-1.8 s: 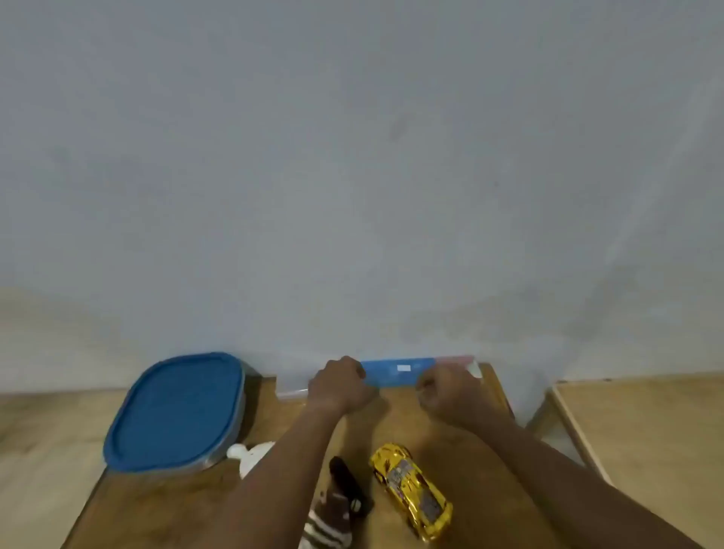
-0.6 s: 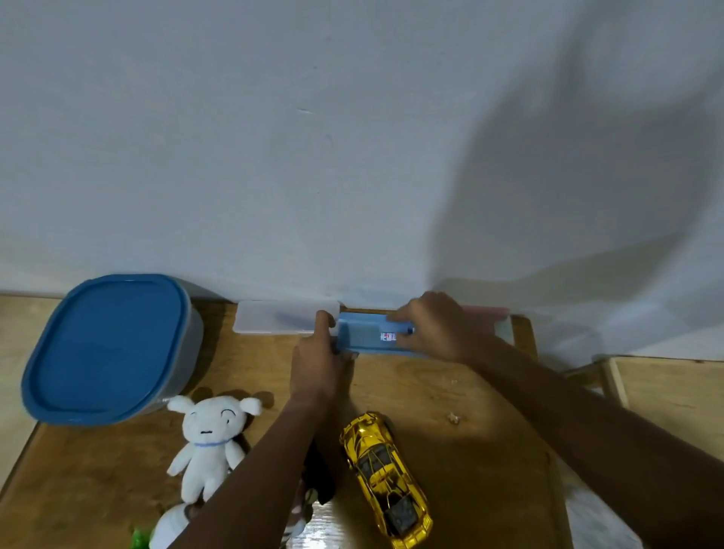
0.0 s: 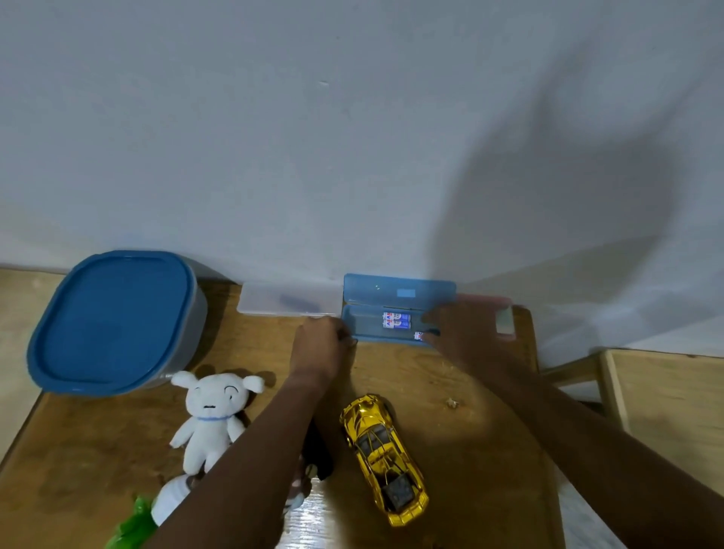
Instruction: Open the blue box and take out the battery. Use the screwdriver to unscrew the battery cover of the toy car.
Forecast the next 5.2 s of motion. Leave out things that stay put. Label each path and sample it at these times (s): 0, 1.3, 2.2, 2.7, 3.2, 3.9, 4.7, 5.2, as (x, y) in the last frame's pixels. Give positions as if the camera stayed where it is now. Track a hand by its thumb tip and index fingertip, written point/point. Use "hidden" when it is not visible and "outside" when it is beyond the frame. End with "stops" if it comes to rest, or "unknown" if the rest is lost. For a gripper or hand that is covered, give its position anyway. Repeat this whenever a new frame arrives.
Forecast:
bunch of three blue-white batteries: (397, 321) (393, 331) (406, 354) (419, 350) stops
left hand: (352, 335)/(348, 332) (359, 335)/(353, 331) (359, 330)/(352, 324) (356, 329)/(353, 324) (357, 326)/(335, 292) (358, 314)/(344, 288) (266, 318)/(234, 282) (259, 314)/(233, 293)
right hand: (422, 327)/(424, 315) (409, 326)/(402, 326) (414, 349)/(400, 342) (425, 344)/(421, 325) (435, 328)/(432, 321) (435, 331)/(432, 316) (302, 318)/(308, 309) (289, 294)/(304, 296)

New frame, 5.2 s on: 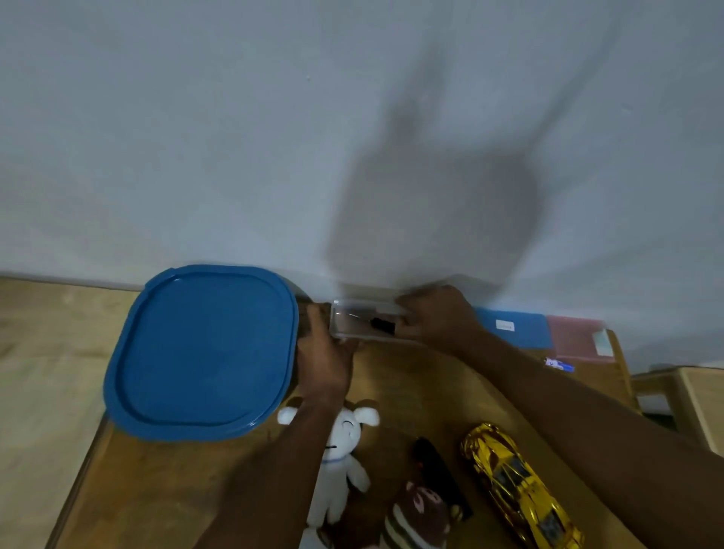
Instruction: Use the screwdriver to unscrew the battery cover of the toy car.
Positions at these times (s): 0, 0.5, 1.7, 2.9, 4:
clear plastic box: (368, 320) (374, 328) (417, 357) stops
gold toy car: (520, 489) (520, 489) (519, 490) (561, 509) (574, 510)
black-handled screwdriver: (380, 325) (380, 325) outside outside outside
black battery cover: hidden hidden hidden (588, 532) (605, 534)
left hand: (360, 337)/(331, 314) (355, 353)/(348, 354) (572, 492)/(500, 447) (615, 532)/(579, 490) (613, 502)/(616, 486)
right hand: (400, 316)/(410, 318) (398, 318)/(410, 326) (600, 510)/(596, 498) outside/(696, 519) outside

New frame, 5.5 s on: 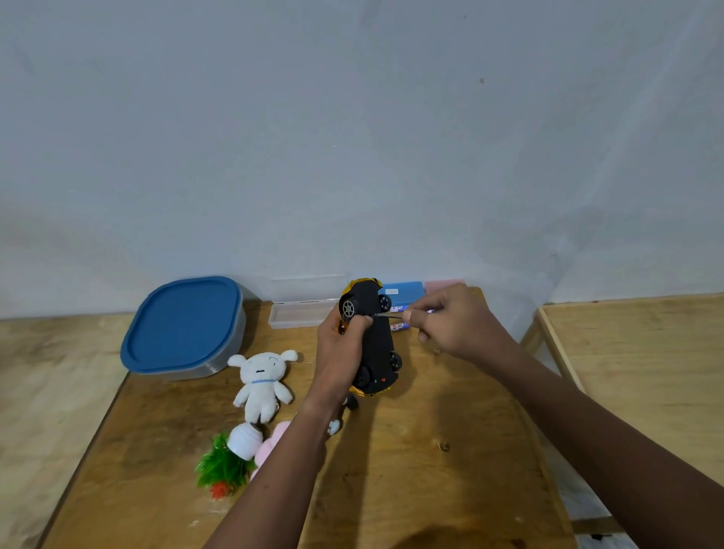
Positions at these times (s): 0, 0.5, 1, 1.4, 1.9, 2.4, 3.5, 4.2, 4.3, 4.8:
gold toy car: (369, 337) (370, 340) (379, 345) (379, 351) (385, 366) (384, 363) (380, 359) (383, 359) stops
black battery cover: (374, 337) (376, 340) (382, 345) (382, 349) (386, 362) (385, 359) (381, 354) stops
left hand: (367, 319)/(375, 310) (369, 322)/(381, 310) (376, 324)/(387, 323) (374, 326)/(388, 330) (381, 339)/(394, 345) (381, 336)/(392, 342) (376, 330)/(386, 336) (381, 333)/(393, 339) (379, 332)/(392, 337) (378, 326)/(388, 332)
right hand: (406, 308)/(401, 321) (401, 315)/(399, 316) (411, 295)/(421, 308) (407, 315)/(393, 286) (401, 315)/(388, 280) (401, 297)/(389, 274) (401, 299)/(381, 270) (405, 282)/(404, 286) (408, 294)/(398, 288) (405, 298)/(433, 314)

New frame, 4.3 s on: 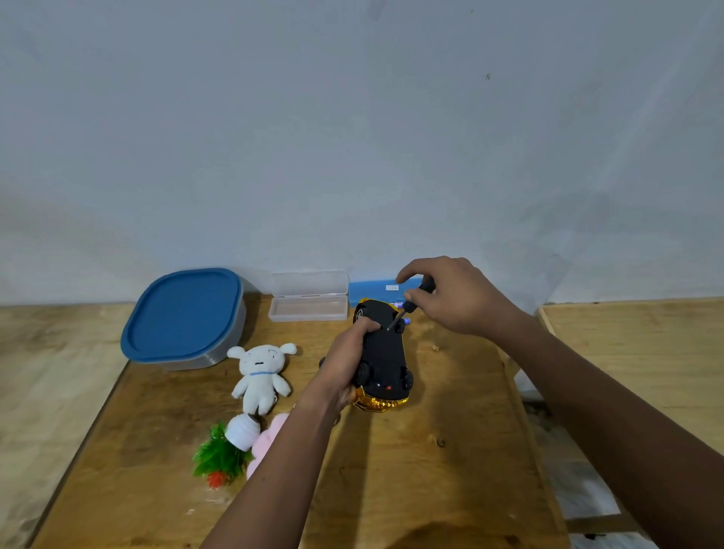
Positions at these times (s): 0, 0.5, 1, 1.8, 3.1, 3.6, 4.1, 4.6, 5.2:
gold toy car: (381, 353) (382, 348) (376, 349) (379, 350) (388, 417) (396, 423) (401, 404) (379, 387) (360, 376)
black-handled screwdriver: (411, 303) (411, 307) (407, 298) (400, 301) (462, 373) (474, 389) (469, 391) (460, 394) (460, 394)
black battery cover: (382, 350) (384, 343) (375, 338) (380, 341) (405, 403) (416, 412) (417, 393) (383, 368) (392, 335)
left hand: (378, 327)/(391, 332) (377, 321)/(387, 328) (372, 323)/(386, 328) (376, 326)/(391, 329) (386, 390)/(395, 397) (392, 397)/(402, 399) (383, 377)/(407, 379) (363, 360)/(387, 365) (344, 350)/(364, 358)
right hand: (408, 289)/(398, 283) (405, 294)/(432, 310) (413, 302)/(406, 294) (390, 328)/(388, 317) (446, 392)/(448, 391) (461, 400)/(464, 395) (420, 381)/(419, 365) (375, 383)/(375, 355) (403, 347)/(399, 330)

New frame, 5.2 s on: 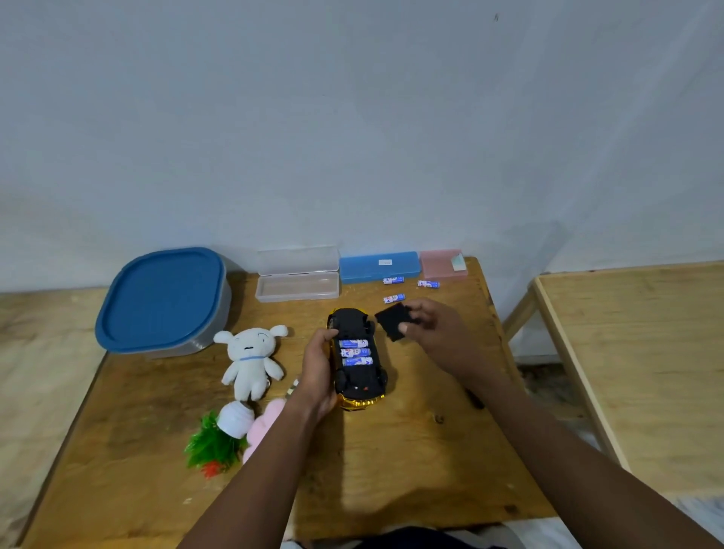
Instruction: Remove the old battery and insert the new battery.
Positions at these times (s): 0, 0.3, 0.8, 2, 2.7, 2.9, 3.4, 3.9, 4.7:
gold toy car: (356, 358) (354, 374) (369, 386) (380, 357) (376, 358) (377, 356) (374, 351) (374, 360) (368, 355)
black battery cover: (394, 321) (400, 386) (406, 394) stops
blue-white battery: (354, 343) (353, 361) (366, 373) (381, 345) (399, 339) hidden hidden hidden hidden
blue-white battery: (355, 352) (354, 370) (367, 383) (380, 356) (375, 356) (376, 354) (378, 349) (379, 359) hidden
blue-white battery: (358, 361) (355, 379) (369, 394) (382, 367) (378, 365) (379, 364) hidden hidden (371, 360)
left hand: (339, 332)/(360, 338) (350, 359)/(365, 360) (357, 368)/(376, 370) (364, 338)/(383, 339) (360, 337)/(382, 337) (361, 337)/(384, 336) (363, 331)/(372, 323) (362, 341)/(378, 338) (354, 333)/(371, 336)
right hand: (401, 327)/(397, 309) (414, 386)/(394, 376) (400, 370)/(398, 359) (390, 348)/(392, 334) (406, 327)/(389, 322) (391, 342)/(381, 348) (367, 352)/(368, 341) (372, 364)/(364, 356) (401, 345)/(387, 353)

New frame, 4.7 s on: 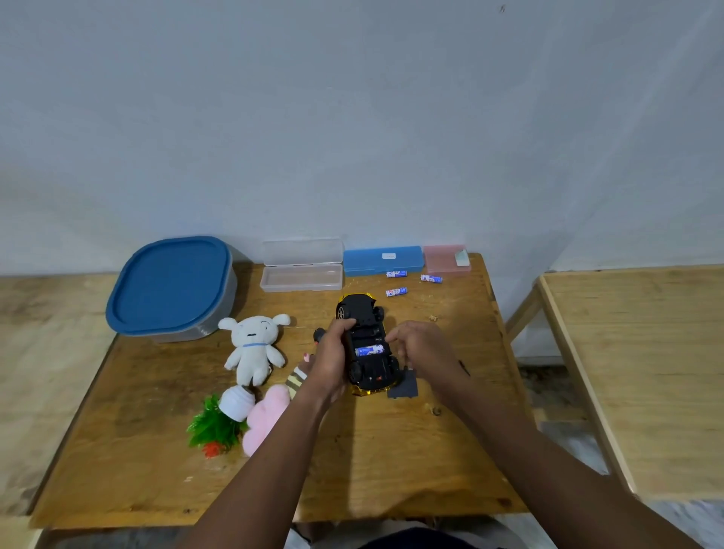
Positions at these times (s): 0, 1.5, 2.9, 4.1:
blue-white battery: (369, 350) (382, 328) hidden hidden
left hand: (353, 322)/(370, 326) (365, 316)/(367, 313) (425, 287)/(414, 270) (434, 267)/(432, 266)
right hand: (399, 335)/(384, 342) (392, 327)/(390, 324) (454, 280)/(452, 273) (459, 230)/(466, 228)

